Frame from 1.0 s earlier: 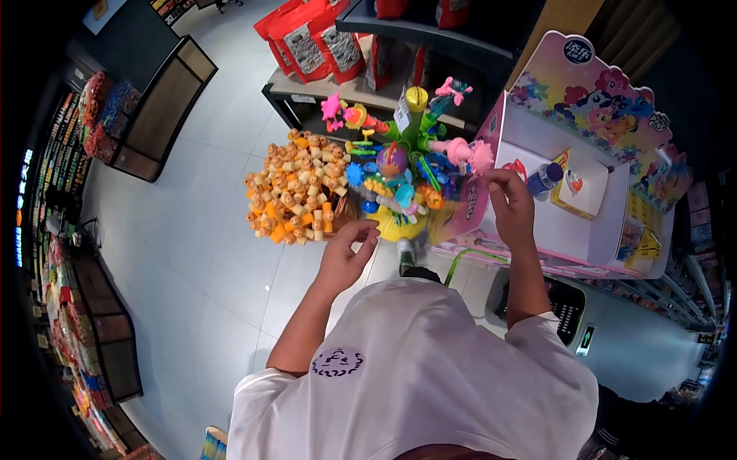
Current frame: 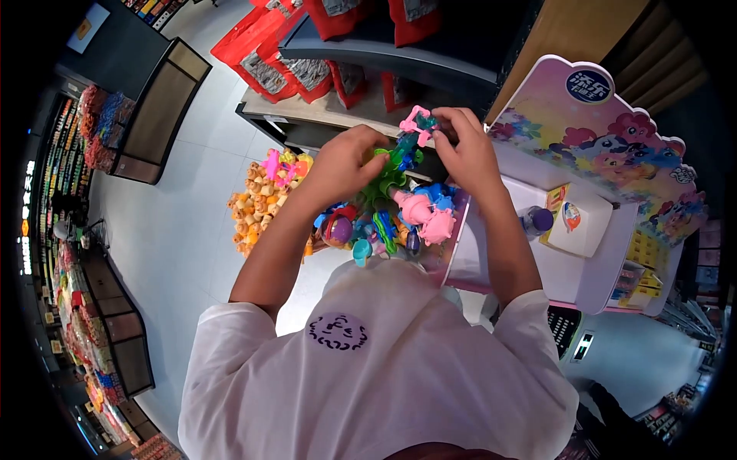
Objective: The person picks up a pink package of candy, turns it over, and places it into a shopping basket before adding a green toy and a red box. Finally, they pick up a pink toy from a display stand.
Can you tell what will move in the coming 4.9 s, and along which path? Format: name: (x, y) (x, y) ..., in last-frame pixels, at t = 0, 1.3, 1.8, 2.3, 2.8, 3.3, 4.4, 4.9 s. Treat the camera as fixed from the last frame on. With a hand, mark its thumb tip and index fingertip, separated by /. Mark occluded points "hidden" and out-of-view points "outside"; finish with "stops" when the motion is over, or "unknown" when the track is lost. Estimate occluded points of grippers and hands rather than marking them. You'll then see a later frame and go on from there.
left hand: (382, 157)/(382, 144) (381, 150)/(371, 150) (378, 153)/(368, 152) (381, 148)/(376, 128) (274, 156)/(261, 140) (279, 167)/(272, 154) (265, 164)/(270, 161) (266, 171)/(268, 162)
right hand: (440, 135)/(442, 117) (420, 127)/(428, 120) (415, 128)/(423, 117) stops

